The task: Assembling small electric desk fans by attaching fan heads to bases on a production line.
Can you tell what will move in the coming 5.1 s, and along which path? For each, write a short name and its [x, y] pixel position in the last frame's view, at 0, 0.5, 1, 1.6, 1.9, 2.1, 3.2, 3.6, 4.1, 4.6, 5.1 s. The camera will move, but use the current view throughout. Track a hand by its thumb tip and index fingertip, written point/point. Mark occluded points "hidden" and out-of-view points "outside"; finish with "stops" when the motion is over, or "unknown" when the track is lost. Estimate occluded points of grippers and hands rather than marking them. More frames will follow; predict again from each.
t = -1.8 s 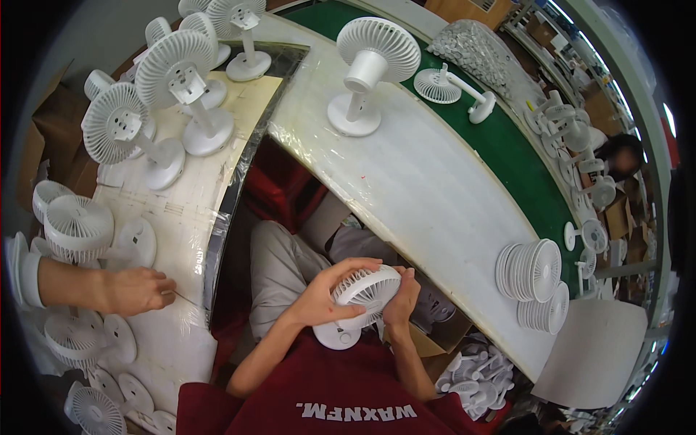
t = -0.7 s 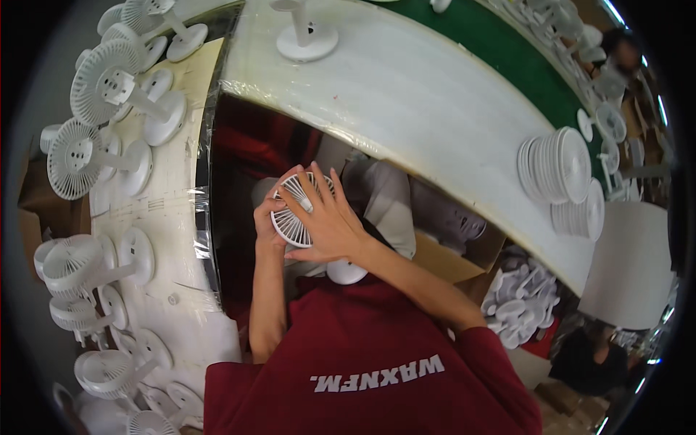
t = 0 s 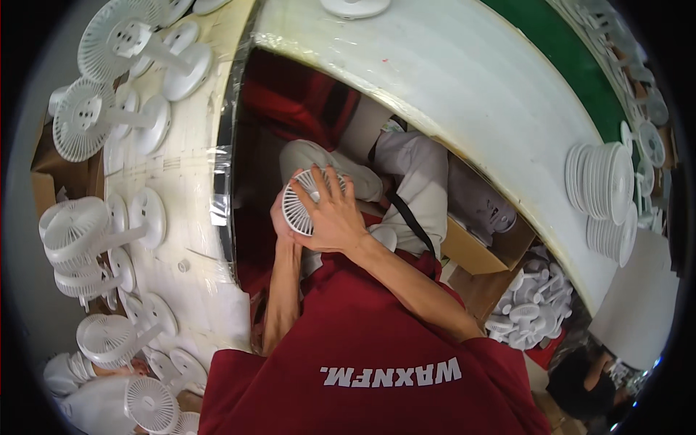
white desk fan: [319, 209] [422, 192] [320, 272] [217, 307] [213, 301] [256, 346] [256, 346] [256, 346] [256, 346] [256, 346] hidden
small white knob: [184, 264] [184, 264] [209, 223] [246, 172] [251, 169] [253, 179] [267, 193] [279, 200] [275, 215] [272, 197] [284, 173]
white desk fan with motor cover: [355, 5] [355, 5] [355, 5] [355, 5] [355, 5] [355, 5] [355, 5] [355, 5] outside outside [540, 8]
left hand: [290, 188]/[304, 172] [419, 211]/[413, 155] [378, 302]/[292, 301] [211, 332]/[168, 343] [203, 330]/[169, 345] [230, 353]/[215, 371] [281, 195]/[265, 189] [296, 199]/[275, 197] [286, 217]/[267, 211] [260, 223]/[256, 188] [285, 160]/[292, 141]
right hand: [298, 230]/[298, 182] [449, 145]/[433, 116] [299, 160]/[284, 156] [250, 184]/[239, 178] [255, 179]/[245, 169] [257, 187]/[241, 178] [300, 167]/[279, 149] [446, 17]/[459, 4] outside [435, 8]/[437, 8] [479, 27]/[481, 23]

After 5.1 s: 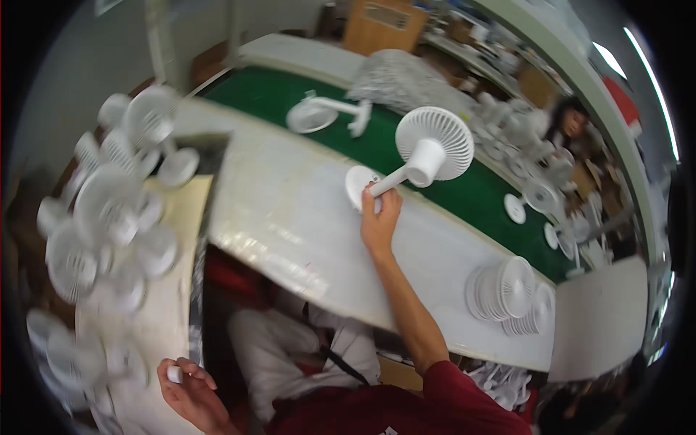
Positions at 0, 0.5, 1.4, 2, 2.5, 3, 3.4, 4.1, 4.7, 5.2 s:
small white knob: [175, 374] [411, 199] [431, 131] hidden hidden hidden hidden hidden hidden hidden
white desk fan with motor cover: [419, 161] [502, 160] [499, 173] [503, 158] [541, 132] [532, 124] [450, 66] [335, 72] [335, 75] [348, 46]
white desk fan: [326, 112] [326, 112] [326, 112] [326, 112] [326, 112] [326, 112] [326, 112] [326, 112] [326, 112] [310, 98]
left hand: [168, 372]/[174, 352] [405, 201]/[409, 196] [433, 136]/[431, 130] [408, 185]/[410, 181] [427, 206]/[431, 202] [428, 212]/[431, 208] [442, 244]/[445, 240] [468, 297]/[471, 290] [458, 290]/[458, 285] [439, 243]/[441, 237]
right hand: [365, 193]/[369, 185] [458, 191]/[465, 189] [431, 194]/[437, 190] [444, 180]/[452, 176] [512, 147]/[515, 157] [495, 141]/[501, 149] [406, 82]/[415, 88] [328, 59]/[341, 57] [298, 69]/[305, 75] [321, 115]/[327, 114]

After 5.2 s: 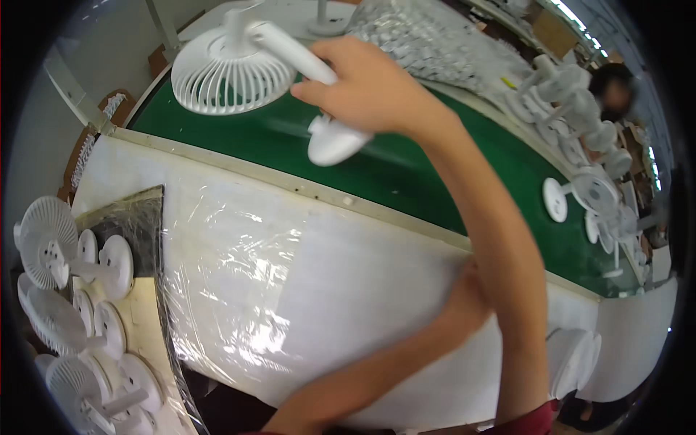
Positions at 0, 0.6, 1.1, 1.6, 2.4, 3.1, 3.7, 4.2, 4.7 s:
white desk fan: [277, 71] [456, 216] [405, 211] [413, 279] [449, 254] [481, 235] [486, 255] [494, 267] [503, 268]
left hand: [501, 279]/[500, 264] [384, 392]/[384, 387] [353, 374]/[354, 369] [345, 378]/[347, 373] [361, 373]/[361, 364] [452, 284]/[435, 250] [446, 292]/[438, 238] [445, 291]/[455, 262] [446, 287]/[451, 273]
right hand: [303, 99]/[315, 93] [439, 242]/[438, 241] [408, 245]/[416, 233] [412, 303]/[429, 285] [428, 296]/[439, 278] [432, 278]/[435, 267] [464, 297]/[486, 247] [483, 297]/[512, 241] [486, 299]/[515, 243]

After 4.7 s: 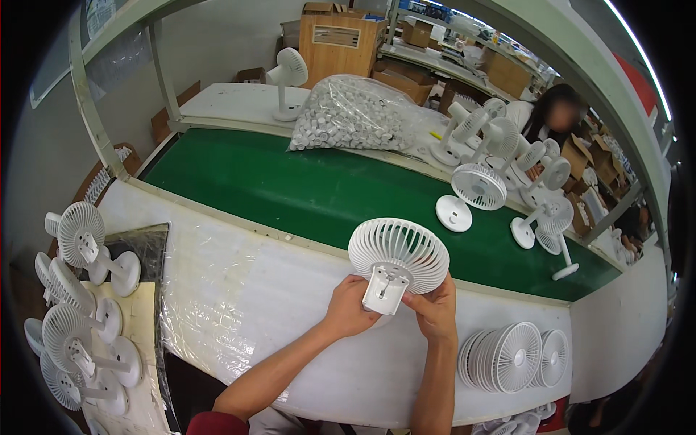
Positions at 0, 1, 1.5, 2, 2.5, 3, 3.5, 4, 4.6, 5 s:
small white knob: hidden hidden hidden hidden hidden hidden [413, 153] [430, 134] hidden hidden
round white front grille: [518, 357] [518, 357] [518, 357] [515, 353] [438, 261] [403, 284] [402, 285] [404, 287] [404, 287] [422, 279]
left hand: [382, 307]/[383, 294] [380, 310]/[384, 287] [386, 309]/[387, 292] [396, 304]/[392, 278] [345, 293]/[362, 266] [405, 169]/[410, 160] [412, 157]/[414, 153] [430, 139]/[435, 136] [408, 165]/[420, 157] [360, 147]/[364, 143]
right hand: [400, 302]/[419, 255] [405, 308]/[414, 263] [425, 317]/[449, 285] [496, 378]/[516, 362] [446, 268]/[454, 263] [414, 291]/[426, 289] [408, 297]/[421, 295] [411, 298]/[424, 296] [407, 296]/[421, 294] [437, 290]/[438, 286]

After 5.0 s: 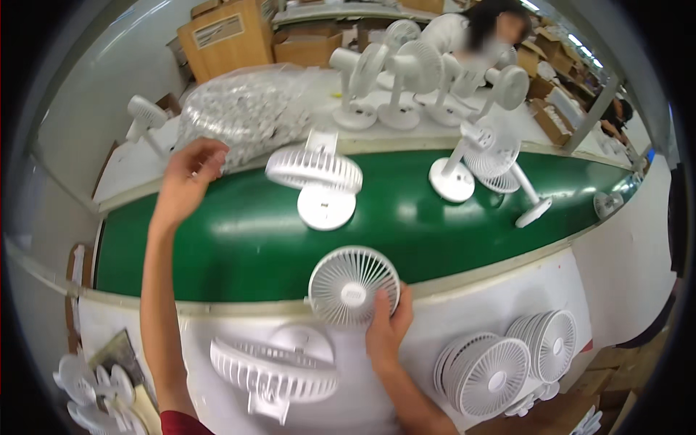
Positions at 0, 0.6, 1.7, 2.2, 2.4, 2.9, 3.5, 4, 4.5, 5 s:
white desk fan: [277, 368] [261, 348] [214, 427] outside outside outside outside outside outside outside
round white front grille: [353, 288] [353, 276] [311, 385] [317, 383] [315, 384] outside outside outside outside outside
left hand: [220, 171]/[226, 161] [243, 345]/[220, 317] [247, 410]/[198, 379] outside/[200, 393] outside/[191, 393] outside outside outside outside outside
right hand: [377, 293]/[380, 284] [375, 273]/[383, 256] [329, 395]/[346, 356] [319, 400]/[322, 349] [318, 401]/[316, 351] outside/[307, 397] outside outside outside outside

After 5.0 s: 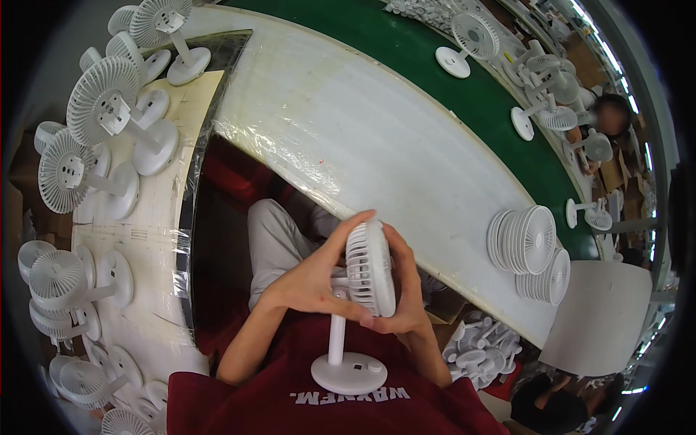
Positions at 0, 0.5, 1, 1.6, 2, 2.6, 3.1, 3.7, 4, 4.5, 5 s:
white desk fan: [359, 291] [421, 277] [417, 283] [411, 283] [391, 286] [341, 277] [325, 282] [277, 253] [269, 261] [274, 268] [244, 296]
round white front grille: [381, 269] [471, 239] [470, 247] [450, 257] [421, 262] [345, 270] [330, 282] [275, 251] [266, 257] [271, 265] [260, 297]
left hand: [371, 310]/[369, 213] [444, 307]/[416, 187] [447, 306]/[419, 189] [431, 308]/[415, 202] [395, 313]/[408, 205] [327, 295]/[348, 235] [322, 296]/[338, 256] [252, 250]/[269, 216] [242, 238]/[262, 225] [245, 247]/[261, 231] [273, 338]/[253, 294]
right hand: [359, 323]/[382, 231] [411, 324]/[422, 272] [428, 363]/[454, 242] [414, 356]/[440, 212] [381, 340]/[420, 221] [362, 265]/[367, 230] [358, 249]/[342, 252] [268, 285]/[262, 239] [262, 290]/[244, 249] [262, 294]/[251, 251] [376, 165]/[389, 124]

